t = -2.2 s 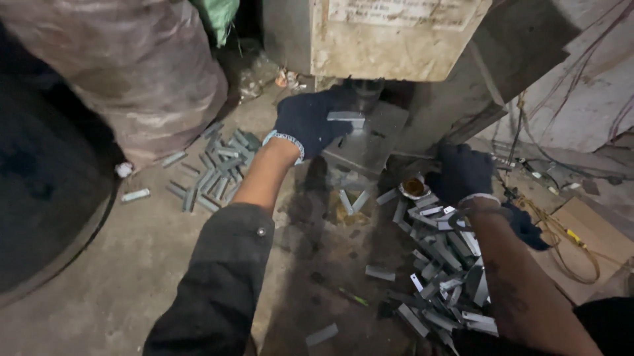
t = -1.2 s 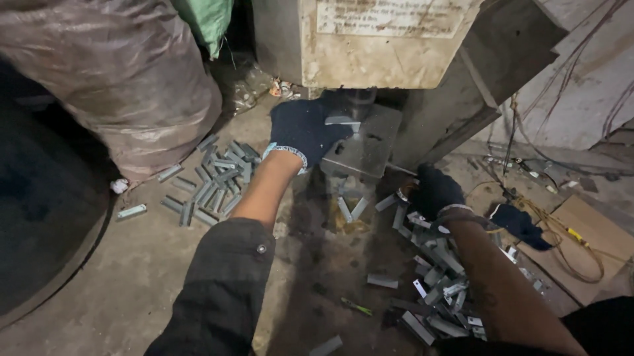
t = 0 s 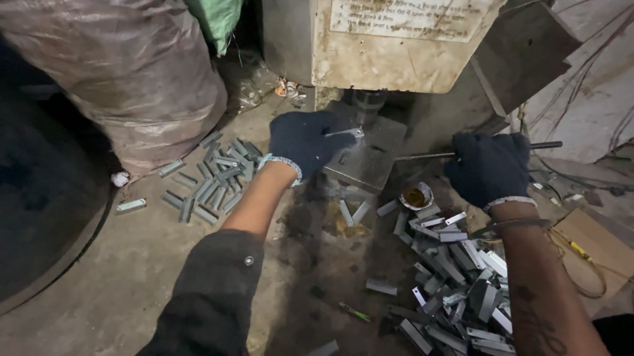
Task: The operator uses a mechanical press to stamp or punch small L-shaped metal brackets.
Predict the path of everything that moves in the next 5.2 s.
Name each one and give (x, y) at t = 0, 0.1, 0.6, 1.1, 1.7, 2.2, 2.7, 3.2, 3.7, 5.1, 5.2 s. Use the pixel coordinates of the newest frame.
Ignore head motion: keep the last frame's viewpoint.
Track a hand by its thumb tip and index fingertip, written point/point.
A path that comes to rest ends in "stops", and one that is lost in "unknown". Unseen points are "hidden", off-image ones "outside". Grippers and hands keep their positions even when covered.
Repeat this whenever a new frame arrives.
long metal press lever: (477, 151) (478, 154) (480, 153) (479, 153) (451, 176) (432, 181) (441, 177) (480, 151) stops
small L-shaped metal bracket: (345, 133) (347, 140) (356, 149) (347, 140) (345, 131) (345, 129) (344, 126) (345, 128) (314, 115) (224, 158) (224, 158)
left hand: (352, 144)/(346, 125) (348, 129)/(335, 125) (348, 157)/(336, 145) (342, 147)/(339, 134) (331, 125)/(329, 110) (329, 123)/(327, 112) (328, 123)/(328, 111) (330, 125)/(329, 108) (301, 116)/(301, 110) (344, 191)/(325, 194) (346, 189)/(338, 184)
right hand: (447, 165)/(459, 160) (446, 167)/(460, 161) (442, 166)/(456, 162) (441, 166)/(457, 163) (426, 195)/(442, 168) (415, 201)/(429, 178) (428, 195)/(434, 173) (388, 259)/(384, 250) (376, 314)/(372, 307) (371, 214)/(364, 200) (368, 209)/(365, 196)

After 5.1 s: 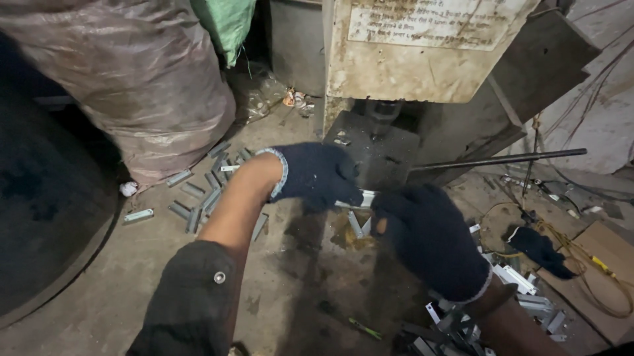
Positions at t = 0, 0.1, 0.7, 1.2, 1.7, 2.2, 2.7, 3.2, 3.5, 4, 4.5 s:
long metal press lever: (497, 160) (497, 160) (497, 160) (497, 160) (498, 163) (496, 164) (464, 184) (448, 192) (441, 196) (494, 159) (495, 162)
small L-shaped metal bracket: (357, 200) (357, 195) (350, 128) (352, 134) (358, 147) (366, 148) (356, 141) (358, 136) (358, 134) (356, 139) (356, 133)
left hand: (358, 201)/(337, 204) (359, 199)/(350, 194) (350, 137)/(341, 133) (355, 154)/(352, 139) (356, 164)/(347, 146) (364, 162)/(354, 148) (337, 135)/(342, 124) (341, 131)/(342, 116) (344, 131)/(347, 118) (338, 148)/(349, 127) (344, 128)/(350, 117)
right hand: (386, 226)/(378, 210) (383, 220)/(380, 207) (425, 193)/(429, 186) (462, 173)/(474, 159) (466, 195)/(475, 160) (466, 196)/(476, 161) (445, 214)/(457, 185) (432, 220)/(444, 193) (426, 220)/(439, 193) (466, 175)/(471, 158) (462, 177)/(474, 168)

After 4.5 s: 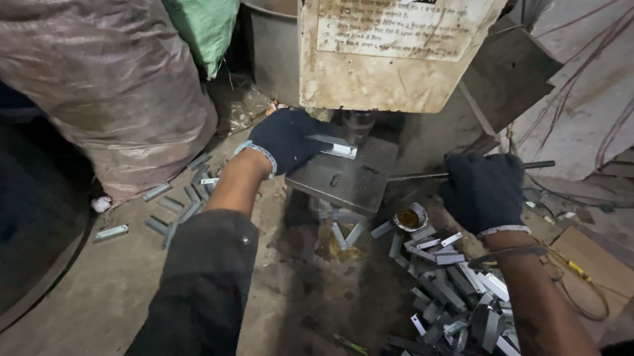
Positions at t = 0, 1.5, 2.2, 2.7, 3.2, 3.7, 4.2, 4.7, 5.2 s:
long metal press lever: (471, 172) (466, 175) (455, 181) (422, 204) (431, 198) (469, 170) (469, 170) (466, 171) (448, 189)
left hand: (324, 141)/(330, 131) (320, 139)/(316, 136) (323, 152)/(315, 141) (325, 148)/(314, 129) (320, 149)/(312, 135) (325, 156)/(322, 142) (315, 165)/(326, 141) (329, 164)/(329, 150) (327, 153)/(332, 127)
right hand: (441, 188)/(451, 178) (438, 187)/(449, 183) (440, 194)/(447, 184) (405, 217)/(416, 202) (418, 209)/(424, 202) (439, 189)/(446, 174) (441, 192)/(446, 173) (447, 192)/(456, 176) (426, 213)/(443, 188)

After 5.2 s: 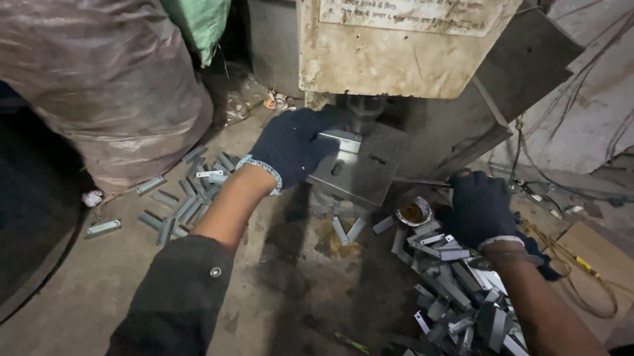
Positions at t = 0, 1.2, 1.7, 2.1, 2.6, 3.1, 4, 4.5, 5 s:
long metal press lever: (459, 185) (481, 168) (484, 166) (487, 166) (482, 168) (482, 168) (480, 170) (476, 175) (460, 184)
left hand: (333, 145)/(338, 117) (338, 153)/(344, 120) (333, 139)/(329, 117) (340, 143)/(334, 118) (346, 149)/(337, 134) (334, 140)/(325, 120) (332, 150)/(323, 123) (332, 145)/(324, 122) (357, 171)/(343, 147)
right hand: (434, 209)/(453, 183) (461, 186)/(473, 175) (459, 184)/(474, 172) (458, 186)/(471, 172) (456, 188)/(470, 174) (456, 187)/(469, 171) (453, 189)/(468, 173) (452, 187)/(465, 179) (443, 200)/(454, 188)

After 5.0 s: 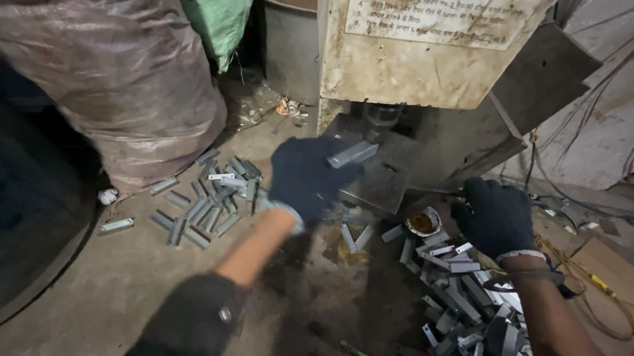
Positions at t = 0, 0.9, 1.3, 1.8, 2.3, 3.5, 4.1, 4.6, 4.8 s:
long metal press lever: (472, 194) (473, 194) (472, 194) (501, 173) (499, 174) (454, 202) (474, 193) (499, 178) (490, 187)
small L-shaped metal bracket: (354, 154) (349, 142) (347, 150) (350, 155) (340, 157) (354, 143) (352, 146) (356, 151) (363, 158)
left hand: (371, 176)/(357, 153) (347, 147)/(338, 131) (345, 161)/(329, 132) (336, 159)/(333, 136) (350, 158)/(333, 121) (360, 154)/(353, 122) (357, 164)/(356, 133) (370, 170)/(364, 145) (378, 156)/(367, 155)
right hand: (454, 210)/(465, 198) (458, 207)/(467, 198) (457, 208)/(467, 199) (476, 200)/(481, 178) (475, 190)/(496, 179) (438, 228)/(452, 202) (461, 204)/(464, 195) (472, 197)/(484, 190) (460, 202)/(476, 193)

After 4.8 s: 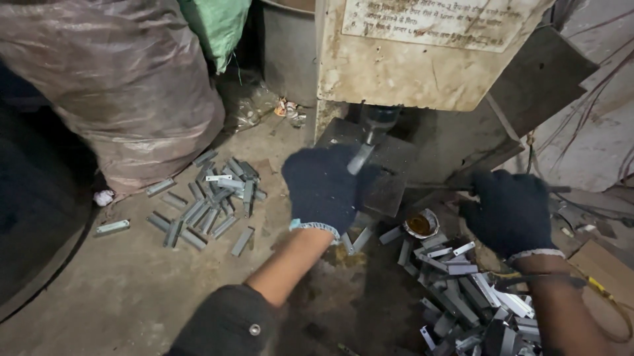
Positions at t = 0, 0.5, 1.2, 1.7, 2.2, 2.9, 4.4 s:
long metal press lever: (487, 188) (452, 201) (442, 210) (439, 211) (437, 211) (437, 212) (497, 176)
small L-shaped metal bracket: (361, 158) (354, 147) (356, 141) (353, 142) (352, 143) (354, 142) (353, 172)
left hand: (375, 156)/(364, 155) (360, 165)/(354, 141) (362, 152)/(348, 126) (362, 151)/(350, 127) (359, 149)/(350, 127) (360, 151)/(353, 132) (350, 173)/(339, 172)
right hand: (457, 203)/(474, 194) (443, 222)/(453, 208) (425, 228)/(436, 210) (424, 230)/(436, 206) (422, 231)/(435, 208) (421, 233)/(432, 208) (467, 206)/(473, 175)

